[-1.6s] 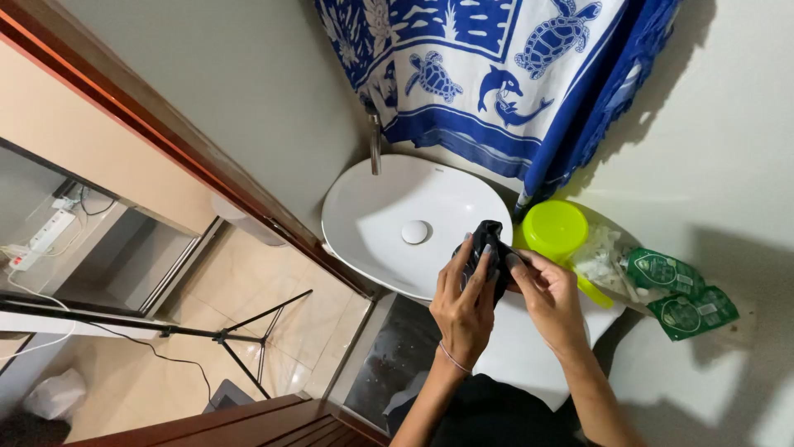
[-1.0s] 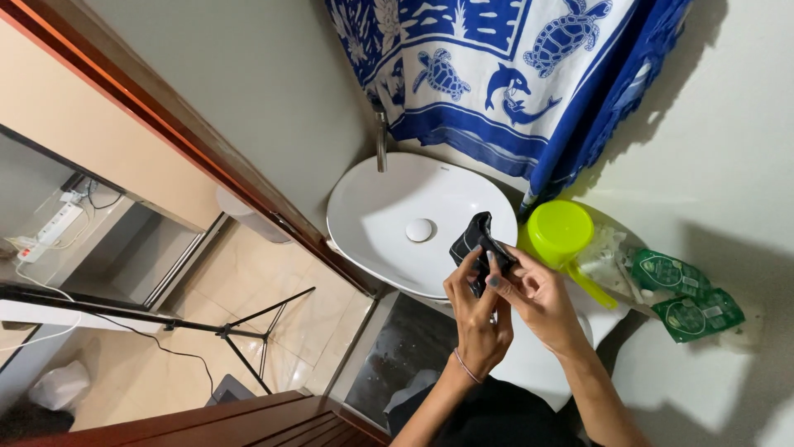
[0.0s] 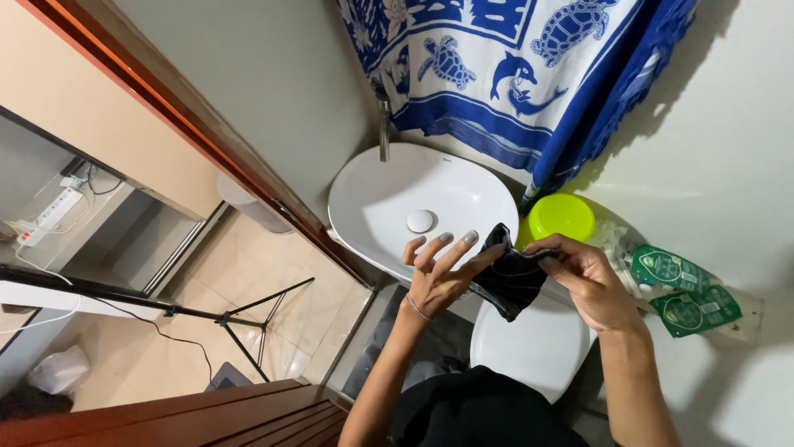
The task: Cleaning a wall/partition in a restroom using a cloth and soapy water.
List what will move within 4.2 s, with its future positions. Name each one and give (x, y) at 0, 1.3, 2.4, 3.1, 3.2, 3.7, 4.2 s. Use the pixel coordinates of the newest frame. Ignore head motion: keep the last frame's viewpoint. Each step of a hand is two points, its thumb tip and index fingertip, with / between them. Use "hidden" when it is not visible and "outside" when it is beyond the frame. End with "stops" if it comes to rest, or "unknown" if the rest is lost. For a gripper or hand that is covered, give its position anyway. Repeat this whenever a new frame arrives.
black checked cloth: (509, 276) (454, 213) (451, 232) (445, 235) stops
green Sunlight soap pouch: (667, 269) (667, 269) (667, 269) (671, 267) (679, 265) (759, 283) (704, 258)
left hand: (490, 254)/(503, 247) (426, 196)/(428, 186) (459, 273)/(461, 272) (478, 291)/(481, 273) (477, 292)/(481, 274) (491, 294)/(494, 276) (533, 281)/(534, 257)
right hand: (542, 266)/(531, 256) (485, 207)/(476, 194) (616, 281)/(614, 273) (680, 299)/(694, 280) (691, 301)/(703, 278) (738, 297)/(752, 293) (699, 283)/(752, 270)

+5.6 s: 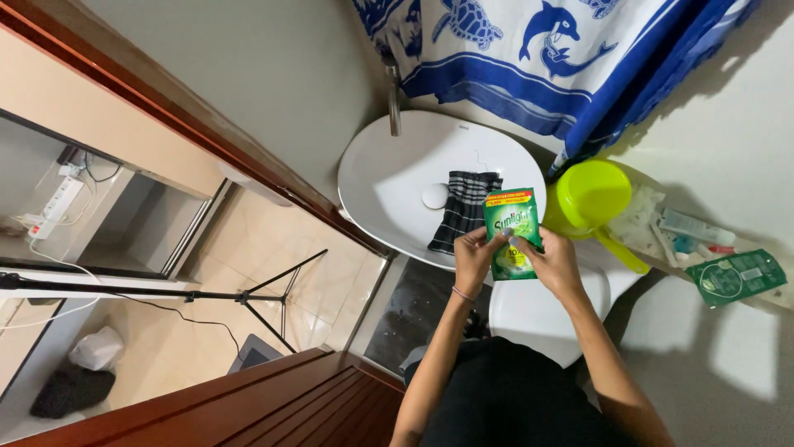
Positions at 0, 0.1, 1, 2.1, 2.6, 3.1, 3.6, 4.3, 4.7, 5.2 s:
black checked cloth: (465, 209) (465, 209) (465, 209) (465, 209) (465, 209) (474, 210) (472, 212) (489, 213) (440, 219) (404, 168)
green Sunlight soap pouch: (512, 233) (508, 233) (500, 237) (535, 223) (719, 275) (769, 254) (758, 267) (743, 272) (743, 272) hidden
left hand: (510, 234)/(510, 233) (499, 227)/(503, 226) (479, 212)/(488, 212) (539, 238)/(531, 231) (539, 269)/(533, 247) (468, 225)/(442, 217) (464, 213)/(452, 205) (480, 213)/(472, 178) (410, 188)/(410, 168) (374, 84)/(381, 57)
right hand: (511, 240)/(516, 238) (506, 240)/(510, 238) (497, 241)/(507, 245) (543, 214)/(544, 210) (768, 256)/(763, 265) outside (767, 269)/outside (535, 234)/(554, 193) (440, 204)/(437, 198) (414, 159)/(409, 150)

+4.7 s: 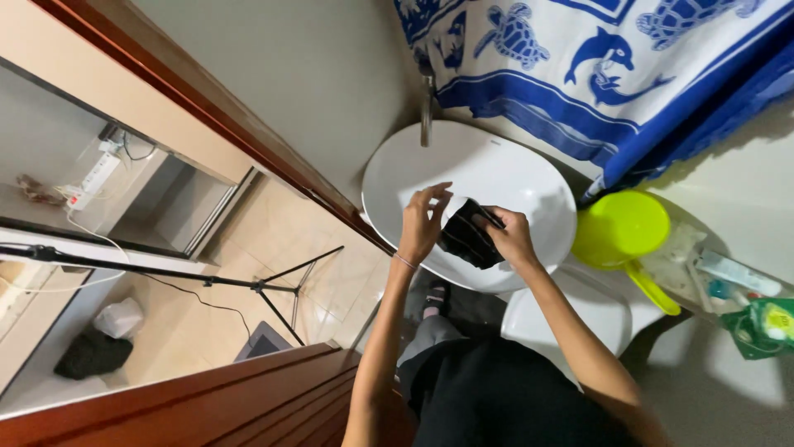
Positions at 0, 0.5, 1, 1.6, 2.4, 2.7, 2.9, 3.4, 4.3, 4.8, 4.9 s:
black checked cloth: (471, 233) (436, 176) (428, 170) (426, 167) (452, 168) (459, 174) (477, 167) (457, 175) (435, 177) (457, 178) (457, 186)
metal faucet handle: (428, 82) (425, 70) (431, 68) (413, 64) stops
left hand: (447, 201)/(450, 181) (419, 90)/(429, 64) (447, 93)/(440, 70) (400, 123)/(401, 115) (443, 151)/(449, 141) (445, 158)/(445, 148) (429, 162)/(435, 162) (447, 155)/(456, 161) (411, 144)/(431, 155) (455, 163)/(460, 173) (447, 156)/(455, 169)
right hand: (476, 219)/(472, 213) (450, 169)/(446, 159) (442, 162)/(437, 156) (437, 158)/(430, 156) (457, 168)/(464, 163) (465, 168)/(466, 163) (487, 157)/(486, 163) (449, 159)/(454, 166) (446, 161)/(432, 166) (451, 160)/(448, 178) (467, 158)/(461, 176)

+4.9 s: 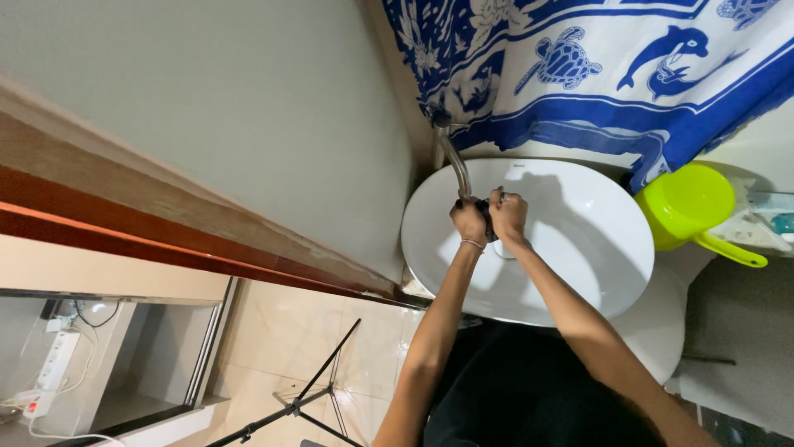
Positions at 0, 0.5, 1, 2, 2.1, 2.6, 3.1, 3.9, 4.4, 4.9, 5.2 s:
black checked cloth: (484, 216) (482, 226) (467, 227) (507, 220) (510, 218) (520, 210) (539, 191) outside outside outside outside
left hand: (464, 191)/(476, 201) (477, 201)/(473, 197) (462, 204)/(456, 195) (527, 188)/(534, 193) (529, 184)/(534, 196) (538, 166)/(534, 194) (545, 168)/(534, 162) outside outside outside outside
right hand: (495, 186)/(494, 206) (454, 147)/(445, 139) (424, 122)/(432, 94) (491, 239)/(488, 239) (493, 238)/(498, 224) (506, 228)/(511, 230) (529, 227)/(544, 196) outside outside outside outside

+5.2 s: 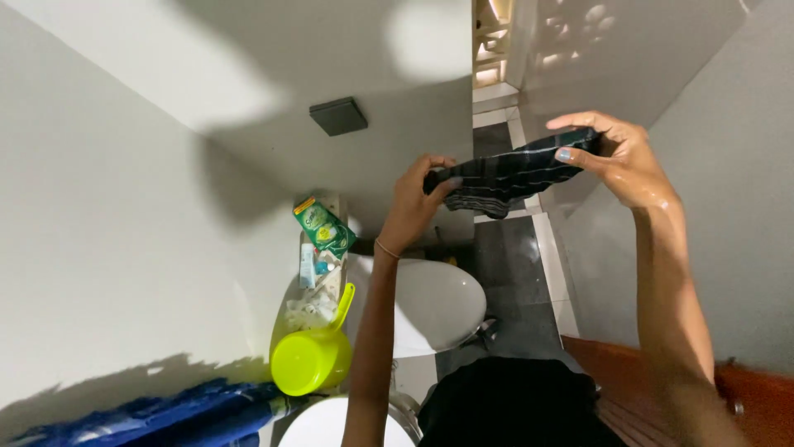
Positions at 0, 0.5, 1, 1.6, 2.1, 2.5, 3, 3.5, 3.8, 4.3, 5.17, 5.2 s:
black checked cloth: (511, 176) (559, 202) (546, 189) (558, 111) (558, 52) (540, 60) outside outside outside outside outside outside
left hand: (457, 182)/(450, 168) (522, 203)/(521, 182) (499, 160)/(504, 152) (523, 121)/(540, 111) (551, 48)/(542, 29) (546, 31)/(542, 11) outside outside (520, 12)/(508, 11) (520, 35)/(504, 30) (510, 56)/(490, 52) (510, 56)/(490, 52)
right hand: (559, 155)/(554, 127) (569, 183)/(553, 136) (582, 182)/(578, 159) (590, 76)/(585, 78) (604, 26)/(617, 26) (567, 57)/(573, 58) (580, 18)/outside outside (473, 35)/outside outside outside outside

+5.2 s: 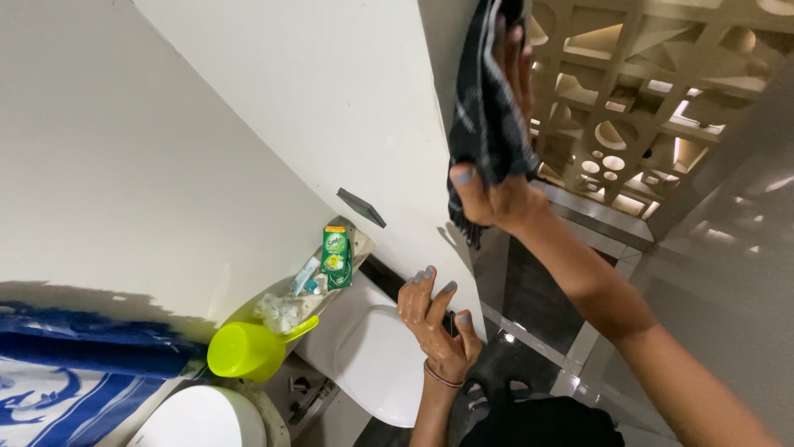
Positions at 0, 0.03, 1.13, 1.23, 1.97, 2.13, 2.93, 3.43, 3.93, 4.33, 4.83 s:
black checked cloth: (486, 118) (480, 135) (500, 256) (511, 246) (499, 292) (504, 291) (511, 284) (519, 267) (516, 269) (520, 236) (522, 121)
left hand: (461, 305)/(451, 286) (462, 306)/(451, 286) (468, 302)/(456, 273) (471, 296)/(461, 267) (456, 257)/(494, 233) (458, 250)/(494, 229) (463, 243)/(490, 231) (474, 251)/(496, 239) (455, 258)/(491, 242) (462, 259)/(482, 255) (467, 264)/(483, 258)
right hand: (465, 177)/(474, 121) (459, 188)/(468, 123) (490, 253)/(495, 234) (496, 259)/(487, 261) (511, 276)/(495, 263) (513, 278)/(493, 267) (523, 277)/(510, 268) (499, 288)/(499, 272) (521, 269)/(495, 260) (495, 280)/(499, 259) (482, 146)/(511, 77)

